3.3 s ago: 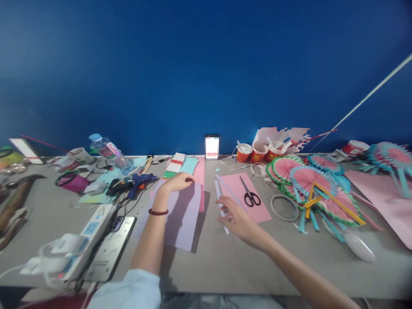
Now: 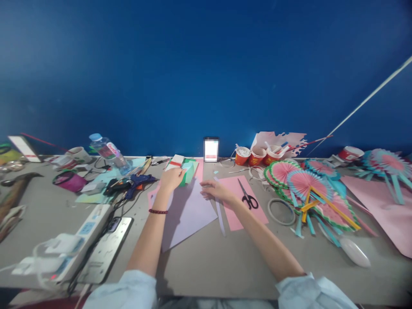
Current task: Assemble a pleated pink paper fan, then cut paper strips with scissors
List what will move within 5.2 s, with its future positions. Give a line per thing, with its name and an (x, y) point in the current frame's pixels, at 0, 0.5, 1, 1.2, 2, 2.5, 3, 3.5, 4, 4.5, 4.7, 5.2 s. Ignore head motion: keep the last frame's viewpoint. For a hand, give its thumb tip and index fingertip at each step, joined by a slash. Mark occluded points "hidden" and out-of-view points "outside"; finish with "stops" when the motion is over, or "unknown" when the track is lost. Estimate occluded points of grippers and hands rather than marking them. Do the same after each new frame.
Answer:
light blue paper piece: (186, 167) (214, 174) (221, 193) (214, 191) (209, 188) (205, 185) (209, 188) stops
black-handled scissors: (247, 197) (247, 197) (247, 197) (246, 197) (243, 196) (232, 210) stops
left hand: (185, 169)/(182, 178) (222, 182)/(219, 179) (222, 197)/(221, 197) (216, 195)/(215, 197) (210, 193)/(208, 198) (206, 191)/(205, 194) (209, 193)/(208, 197) stops
right hand: (202, 188)/(200, 185) (220, 174)/(218, 177) (230, 192)/(224, 190) (245, 199)/(243, 199) (241, 202)/(244, 202) (230, 216)/(233, 217) stops

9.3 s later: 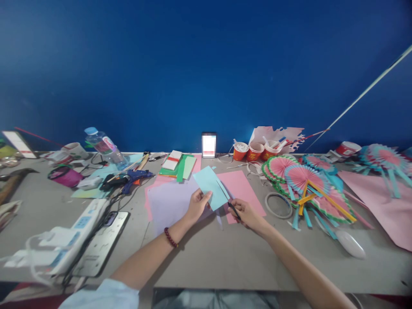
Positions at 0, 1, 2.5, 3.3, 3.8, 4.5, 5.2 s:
left hand: (214, 191)/(211, 196) (214, 191)/(211, 196) (219, 196)/(215, 200) stops

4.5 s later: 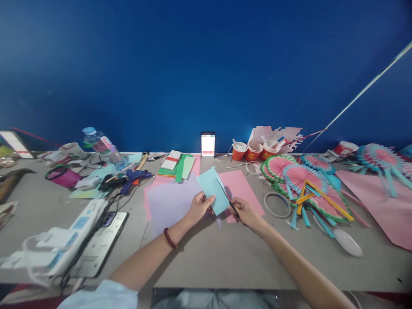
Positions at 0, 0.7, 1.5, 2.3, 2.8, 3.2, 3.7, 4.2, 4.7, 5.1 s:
light blue paper piece: (214, 191) (215, 192) (217, 195) (217, 195) (217, 195) (220, 197) stops
left hand: (217, 196)/(214, 201) (218, 197)/(215, 202) (221, 200)/(217, 205) (221, 200)/(217, 205) (220, 200)/(217, 205) (222, 203)/(219, 207) (223, 202)/(219, 208) stops

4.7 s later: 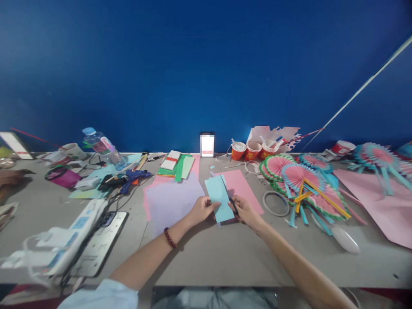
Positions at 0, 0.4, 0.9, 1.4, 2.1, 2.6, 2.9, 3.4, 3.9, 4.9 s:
light blue paper piece: (220, 198) (220, 199) (205, 184) (199, 180) (202, 182) stops
left hand: (221, 203)/(220, 208) (223, 204)/(221, 208) (208, 188)/(205, 194) (203, 184)/(200, 190) stops
right hand: (225, 201)/(233, 204) (227, 200)/(233, 204) (225, 202)/(230, 207) (224, 207)/(230, 210) stops

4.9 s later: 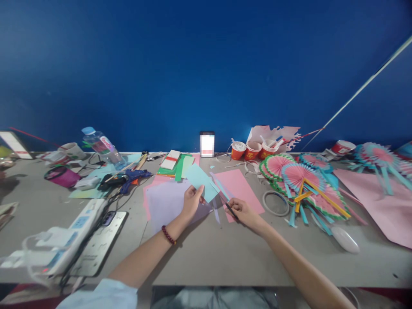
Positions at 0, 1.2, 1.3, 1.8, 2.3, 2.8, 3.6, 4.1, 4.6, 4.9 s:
left hand: (205, 185)/(203, 192) (205, 185)/(203, 190) (205, 185)/(203, 190) (205, 185)/(203, 191) (206, 186)/(203, 193) (208, 187)/(205, 194) (212, 191)/(209, 197) stops

